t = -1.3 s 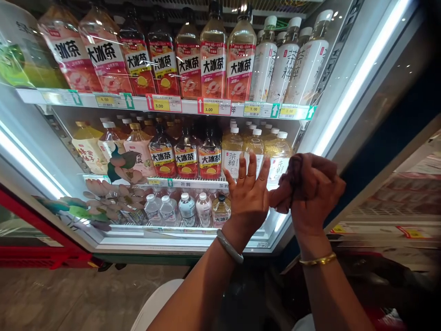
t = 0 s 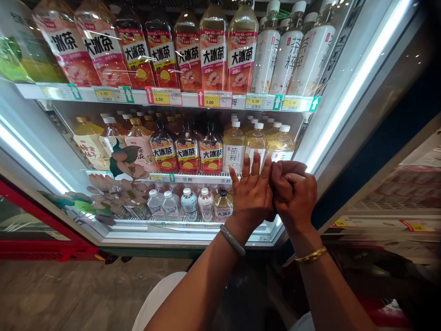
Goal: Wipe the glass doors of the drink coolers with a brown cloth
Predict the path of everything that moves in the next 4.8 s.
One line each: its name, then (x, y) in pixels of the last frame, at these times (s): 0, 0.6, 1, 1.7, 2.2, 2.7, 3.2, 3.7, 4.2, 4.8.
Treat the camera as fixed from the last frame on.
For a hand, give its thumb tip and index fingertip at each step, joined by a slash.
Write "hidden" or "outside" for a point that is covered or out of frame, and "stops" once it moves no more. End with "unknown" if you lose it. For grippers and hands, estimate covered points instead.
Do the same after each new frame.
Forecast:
brown cloth: (283, 181) (283, 180) (260, 186) (261, 179) (244, 180) (215, 179) (198, 176) (195, 178) (186, 180) (180, 180)
left hand: (267, 183)/(268, 158) (259, 187)/(262, 160) (245, 186)/(247, 158) (233, 189)/(236, 160) (221, 187)/(221, 160) (204, 191)/(201, 162) (191, 189)/(183, 159) (190, 187)/(179, 159) (179, 183)/(164, 156) (168, 184)/(154, 157)
right hand: (276, 186)/(282, 180) (281, 183)/(286, 179) (260, 191)/(260, 183) (263, 183)/(264, 179) (244, 184)/(246, 178) (213, 185)/(213, 180) (197, 184)/(196, 177) (196, 184)/(194, 179) (186, 186)/(183, 180) (179, 186)/(180, 180)

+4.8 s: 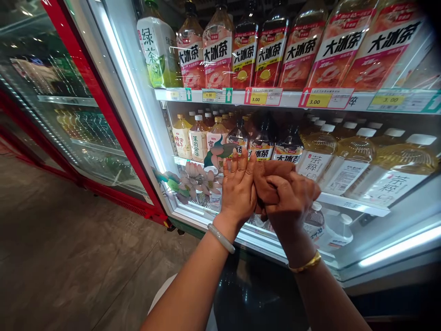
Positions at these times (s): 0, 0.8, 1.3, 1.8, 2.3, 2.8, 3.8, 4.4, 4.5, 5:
brown cloth: (270, 180) (255, 178) (267, 178) (284, 176) (315, 174) (355, 180) (381, 179) outside outside outside
left hand: (251, 181)/(253, 153) (244, 177)/(239, 151) (254, 180)/(251, 152) (273, 179)/(269, 148) (302, 181)/(302, 148) (325, 188)/(337, 153) (349, 190)/(366, 156) (353, 194)/(388, 161) (357, 195)/(395, 162) (359, 199)/(407, 165)
right hand: (269, 186)/(268, 180) (261, 186)/(253, 174) (272, 185)/(265, 177) (285, 184)/(280, 175) (314, 183)/(313, 173) (355, 191)/(352, 178) (377, 189)/(380, 181) (440, 194)/outside outside outside

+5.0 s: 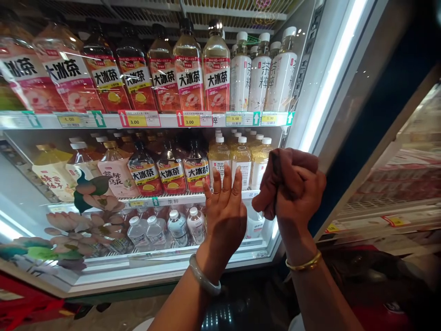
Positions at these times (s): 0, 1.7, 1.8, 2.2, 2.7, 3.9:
brown cloth: (285, 176) (277, 175) (251, 180) (284, 174) (286, 170) (242, 175)
left hand: (236, 200)/(238, 171) (234, 191)/(229, 164) (235, 193)/(230, 164) (234, 193)/(230, 165) (226, 189)/(221, 160) (212, 189)/(205, 159)
right hand: (279, 183)/(286, 172) (274, 184)/(282, 172) (250, 190)/(254, 178) (281, 180)/(289, 167) (285, 178)/(293, 165) (239, 183)/(241, 171)

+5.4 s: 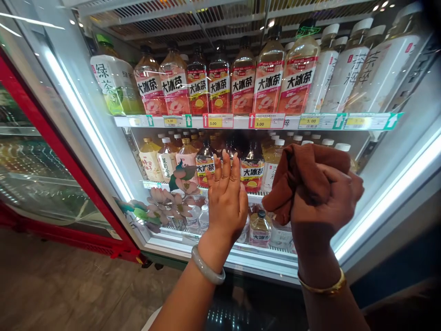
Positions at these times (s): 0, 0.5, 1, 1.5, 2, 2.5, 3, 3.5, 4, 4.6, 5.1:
brown cloth: (303, 176) (269, 179) (250, 181) (249, 182) (251, 184) (268, 182) (276, 184) (293, 186) (318, 187) (371, 189) (399, 193)
left hand: (239, 186)/(235, 157) (231, 186)/(226, 157) (221, 185)/(215, 156) (218, 186)/(211, 159) (226, 189)/(219, 164) (233, 190)/(227, 164) (246, 193)/(240, 165) (266, 194)/(263, 165) (287, 201)/(290, 172) (308, 208)/(320, 179) (325, 213)/(338, 184)
right hand: (297, 183)/(307, 170) (270, 185)/(269, 175) (251, 190)/(250, 179) (250, 190)/(249, 178) (251, 192)/(250, 182) (270, 190)/(269, 179) (280, 194)/(276, 181) (294, 194)/(293, 184) (317, 194)/(318, 184) (373, 197)/(375, 184) (401, 201)/(405, 189)

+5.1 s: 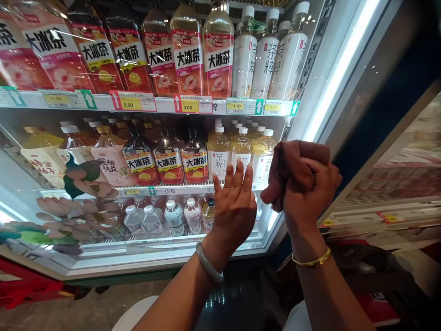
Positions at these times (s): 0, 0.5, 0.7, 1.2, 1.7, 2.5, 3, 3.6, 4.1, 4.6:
brown cloth: (293, 168) (289, 176) (275, 185) (271, 191) (265, 198) (250, 187) (232, 188) (222, 190) (219, 186) (217, 193)
left hand: (248, 194)/(249, 166) (254, 194)/(256, 168) (258, 198)/(257, 172) (255, 199)/(255, 175) (253, 201)/(254, 179) (243, 204)/(239, 174) (232, 210)/(223, 179) (224, 210)/(219, 180) unknown
right hand: (294, 174)/(296, 164) (289, 182)/(291, 173) (271, 191)/(274, 183) (270, 197)/(271, 189) (264, 202)/(266, 196) (250, 197)/(250, 187) (234, 199)/(235, 186) (226, 201)/(223, 188) (226, 198)/(220, 185) (220, 203)/(217, 192)

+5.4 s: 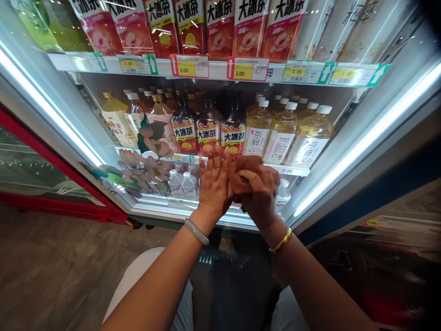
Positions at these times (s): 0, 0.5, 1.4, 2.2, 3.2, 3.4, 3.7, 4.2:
brown cloth: (243, 174) (235, 169) (213, 170) (203, 162) (185, 162) (182, 168) (188, 162) (206, 158)
left hand: (232, 177)/(226, 152) (223, 174)/(217, 148) (209, 173)/(195, 146) (190, 171)/(179, 144) (172, 171)/(158, 143) (171, 169)/(156, 142) (174, 169)/(163, 141) (192, 163)/(179, 132)
right hand: (240, 178)/(241, 172) (232, 174)/(234, 168) (215, 177)/(212, 168) (204, 171)/(197, 159) (190, 172)/(181, 159) (186, 175)/(177, 167) (193, 170)/(184, 159) (210, 166)/(203, 152)

